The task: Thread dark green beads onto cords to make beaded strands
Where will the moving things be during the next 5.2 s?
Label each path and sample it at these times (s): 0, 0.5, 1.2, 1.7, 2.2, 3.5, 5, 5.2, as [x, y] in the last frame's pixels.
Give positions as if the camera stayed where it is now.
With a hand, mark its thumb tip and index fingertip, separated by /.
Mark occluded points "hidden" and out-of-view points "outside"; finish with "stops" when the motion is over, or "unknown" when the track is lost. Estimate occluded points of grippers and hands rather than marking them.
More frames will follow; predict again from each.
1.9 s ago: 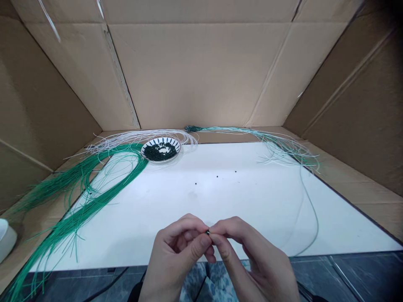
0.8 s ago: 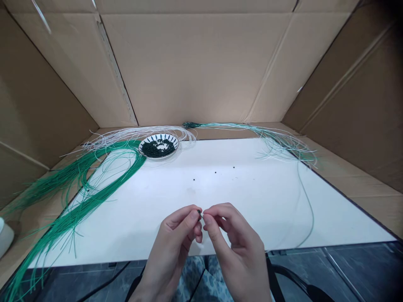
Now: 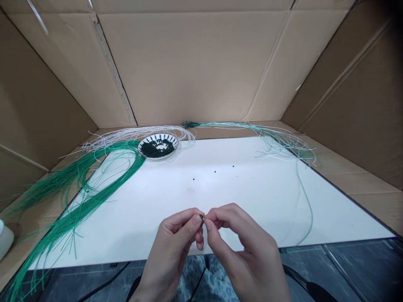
green and white cord pair with beads: [205, 219] [200, 202] [204, 201] [203, 206] [204, 202] [205, 205] [218, 213] [217, 213]
dark green bead: [202, 217] [198, 200] [202, 199] [200, 199] [200, 198] [201, 198] [204, 204] [204, 203]
left hand: [203, 212]/[205, 225] [200, 199]/[201, 204] [205, 195]/[204, 201] [203, 194]/[203, 200] [200, 194]/[202, 202] [204, 193]/[202, 198] [206, 200]/[207, 207] [206, 200]/[207, 204]
right hand: [207, 221]/[204, 231] [201, 203]/[198, 212] [204, 200]/[204, 209] [205, 203]/[202, 210] [206, 200]/[202, 203] [206, 203]/[206, 197] [209, 208]/[211, 198] [210, 207]/[209, 201]

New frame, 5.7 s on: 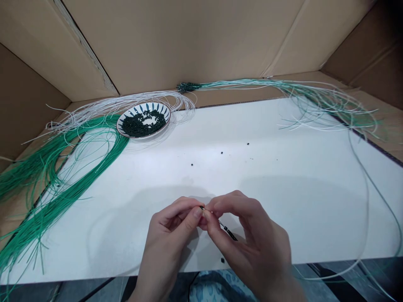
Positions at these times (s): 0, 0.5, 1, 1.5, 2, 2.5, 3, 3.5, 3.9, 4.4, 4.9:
green and white cord pair with beads: [224, 227] [227, 228] [236, 227] [235, 227] [229, 228] [234, 225] [210, 208] [209, 202] [226, 187] [236, 189] [235, 195]
dark green bead: [202, 208] [200, 207] [205, 210] [203, 209] [200, 207] [200, 209] [200, 205] [203, 204] [194, 198] [197, 202] [197, 202]
dark green bead: [222, 260] [222, 260] [222, 260] [222, 260] [222, 260] [222, 260] [222, 260] [222, 260] [222, 260] [222, 260] [222, 242]
left hand: [206, 204]/[207, 212] [202, 203]/[202, 205] [207, 207]/[209, 217] [205, 206]/[207, 229] [205, 205]/[205, 223] [205, 205]/[206, 218] [205, 201]/[207, 213] [207, 203]/[209, 211] [189, 204]/[198, 202] [184, 220]/[194, 199] [214, 238]/[230, 241]
right hand: [211, 214]/[213, 215] [210, 214]/[213, 218] [223, 213]/[210, 224] [221, 213]/[212, 228] [214, 215]/[210, 229] [218, 210]/[219, 232] [213, 207]/[218, 218] [218, 205]/[218, 202] [229, 182]/[227, 184] [239, 181]/[235, 185] [235, 187]/[233, 191]

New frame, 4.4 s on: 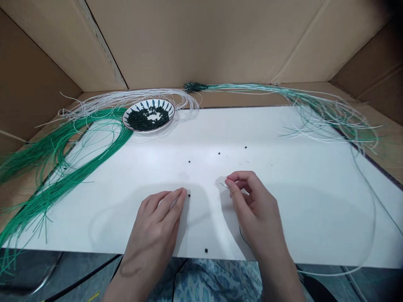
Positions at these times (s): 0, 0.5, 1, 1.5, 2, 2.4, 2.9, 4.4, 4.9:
green and white cord pair with beads: [227, 187] [224, 192] [229, 219] [227, 233] [229, 238] [229, 239] [236, 227] [263, 246] [257, 246]
dark green bead: [206, 251] [208, 234] [220, 218] [218, 230] [222, 234] [224, 237] [235, 230] [238, 228] [230, 227]
left hand: [175, 211]/[187, 192] [201, 230]/[215, 233] [214, 218]/[224, 228] [204, 223]/[207, 234] [221, 230]/[229, 246] [223, 231]/[230, 243] [240, 229]/[236, 232] [233, 225]/[239, 238] [230, 225]/[227, 237]
right hand: [230, 181]/[226, 184] [225, 185]/[223, 188] [221, 215]/[232, 215] [230, 223]/[252, 243] [229, 231]/[250, 247] [222, 236]/[232, 245] [234, 230]/[230, 242] [239, 233]/[243, 245] [234, 230]/[230, 247]

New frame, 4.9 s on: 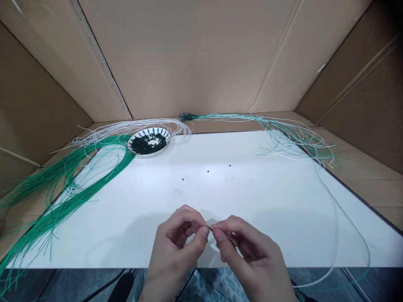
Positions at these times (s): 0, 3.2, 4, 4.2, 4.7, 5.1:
green and white cord pair with beads: [228, 239] outside outside outside outside outside
dark green bead: hidden [166, 268] [172, 284] [176, 281] [183, 275] [185, 281]
left hand: [210, 225]/[207, 234] [157, 277]/[138, 268] [158, 285]/outside [171, 287]/[162, 290] [170, 272]/[171, 287] [169, 278]/[171, 299]
right hand: [212, 229]/[210, 242] [170, 288]/outside [179, 301]/outside [186, 297]/outside [192, 292]/outside [192, 301]/outside

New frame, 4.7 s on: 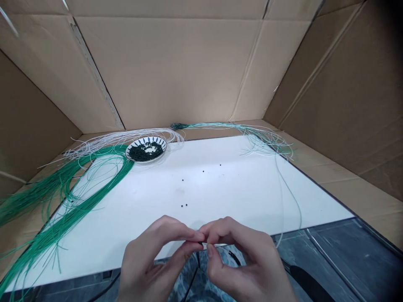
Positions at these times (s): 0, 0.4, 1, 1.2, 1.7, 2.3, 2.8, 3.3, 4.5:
green and white cord pair with beads: [229, 253] [232, 259] [226, 254] [224, 255] [219, 246] [211, 245] [219, 240] [227, 232] [216, 223]
dark green bead: [187, 205] [187, 205] [187, 205] [187, 205] [187, 205] [187, 205] [187, 205] [187, 205] [190, 214]
left hand: [193, 241]/[200, 240] [194, 245]/[201, 248] [192, 242]/[197, 245] [198, 241]/[192, 238] [199, 240]/[197, 236] [197, 237]/[205, 247] [186, 222]/[191, 235] [178, 213]/[182, 206] [189, 212]/[195, 212]
right hand: [212, 248]/[206, 252] [213, 255]/[203, 256] [206, 249]/[199, 253] [206, 246]/[202, 255] [208, 242]/[202, 251] [207, 244]/[201, 252] [210, 236]/[209, 240] [214, 205]/[213, 211] [202, 219]/[202, 227]

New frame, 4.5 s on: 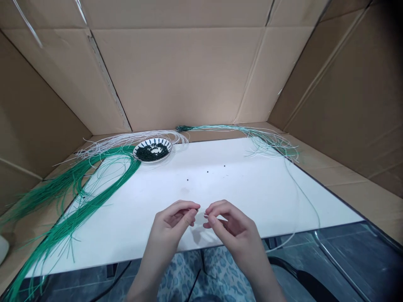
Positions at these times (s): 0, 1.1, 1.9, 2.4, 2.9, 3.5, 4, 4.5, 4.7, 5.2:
green and white cord pair with beads: [220, 219] [221, 239] [231, 248] [233, 254] [228, 240] [233, 249] [235, 255] [234, 255] [236, 256] [243, 262]
dark green bead: [196, 211] [208, 238] [210, 235] [210, 236] [209, 236] [207, 241] [208, 245] [208, 245] [210, 246] [216, 247]
left hand: [195, 209]/[201, 209] [203, 236]/[202, 216] [201, 236]/[212, 233] [199, 234]/[213, 236] [201, 235]/[210, 235] [206, 239]/[198, 230] [205, 244]/[197, 232] [203, 243]/[201, 235] [204, 245]/[202, 237] [207, 246]/[214, 247]
right hand: [207, 215]/[208, 222] [208, 238]/[220, 247] [210, 240]/[222, 249] [211, 243]/[222, 252] [210, 235]/[210, 241] [211, 245]/[212, 248] [211, 244]/[211, 255] [211, 245]/[207, 258] [213, 248]/[211, 258] [218, 245]/[223, 263]

